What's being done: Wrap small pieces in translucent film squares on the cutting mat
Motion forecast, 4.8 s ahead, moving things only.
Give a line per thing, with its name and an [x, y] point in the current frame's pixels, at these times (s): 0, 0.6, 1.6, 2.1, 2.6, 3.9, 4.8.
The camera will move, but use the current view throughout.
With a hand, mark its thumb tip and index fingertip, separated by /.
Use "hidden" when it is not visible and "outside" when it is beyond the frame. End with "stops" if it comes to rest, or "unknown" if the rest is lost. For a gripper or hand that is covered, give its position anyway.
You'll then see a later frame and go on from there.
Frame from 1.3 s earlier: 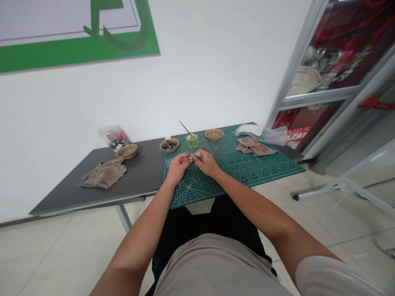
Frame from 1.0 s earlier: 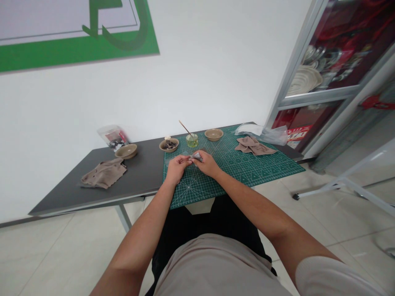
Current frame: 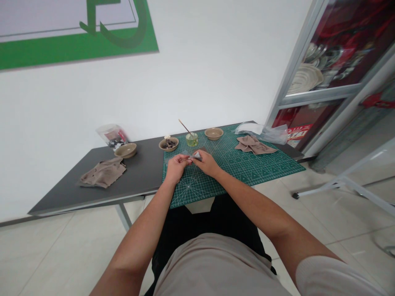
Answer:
gray film square: [196, 155] [196, 155] [198, 155] [194, 168] [195, 171] [192, 166] [193, 167]
small dark piece with a pale end: [189, 158] [190, 158] [187, 156] [187, 157] [190, 159] [196, 163] [196, 164]
left hand: [192, 161]/[189, 158] [192, 161]/[189, 158] [191, 160]/[187, 155] [190, 160]/[185, 156] [192, 164]/[191, 159] [194, 171]/[197, 165] [197, 171]/[197, 165]
right hand: [192, 159]/[194, 158] [192, 159]/[194, 158] [195, 156]/[197, 153] [190, 166]/[188, 159] [190, 161]/[192, 159] [196, 168]/[193, 165] [196, 167]/[196, 169]

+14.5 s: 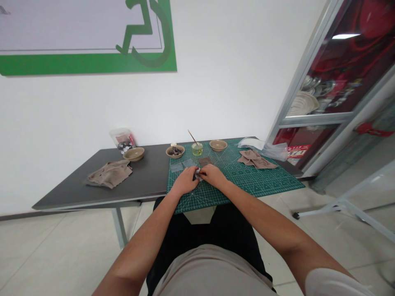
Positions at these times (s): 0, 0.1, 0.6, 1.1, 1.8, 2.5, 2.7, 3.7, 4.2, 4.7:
gray film square: [197, 173] [197, 173] [198, 173] [198, 175] [203, 172] [201, 169] [200, 170] [203, 167] [202, 168] [206, 166]
small dark piece with a pale end: [200, 173] [199, 173] [201, 173] [197, 172] [196, 171] [191, 170] [191, 169] [195, 170] stops
left hand: [198, 179]/[200, 171] [197, 179]/[200, 171] [196, 177]/[199, 171] [196, 177]/[201, 170] [196, 175]/[199, 173] [195, 172]/[193, 169] [195, 172]/[191, 169] [197, 172]/[196, 172] [197, 172]/[195, 172] [200, 169]/[197, 169]
right hand: [200, 176]/[200, 177] [200, 177]/[200, 178] [202, 175]/[202, 177] [201, 175]/[199, 169] [199, 178]/[204, 168] [201, 174]/[204, 165] [201, 177]/[203, 170] [204, 169]/[204, 168] [203, 169]/[203, 168] [206, 167]/[204, 164]

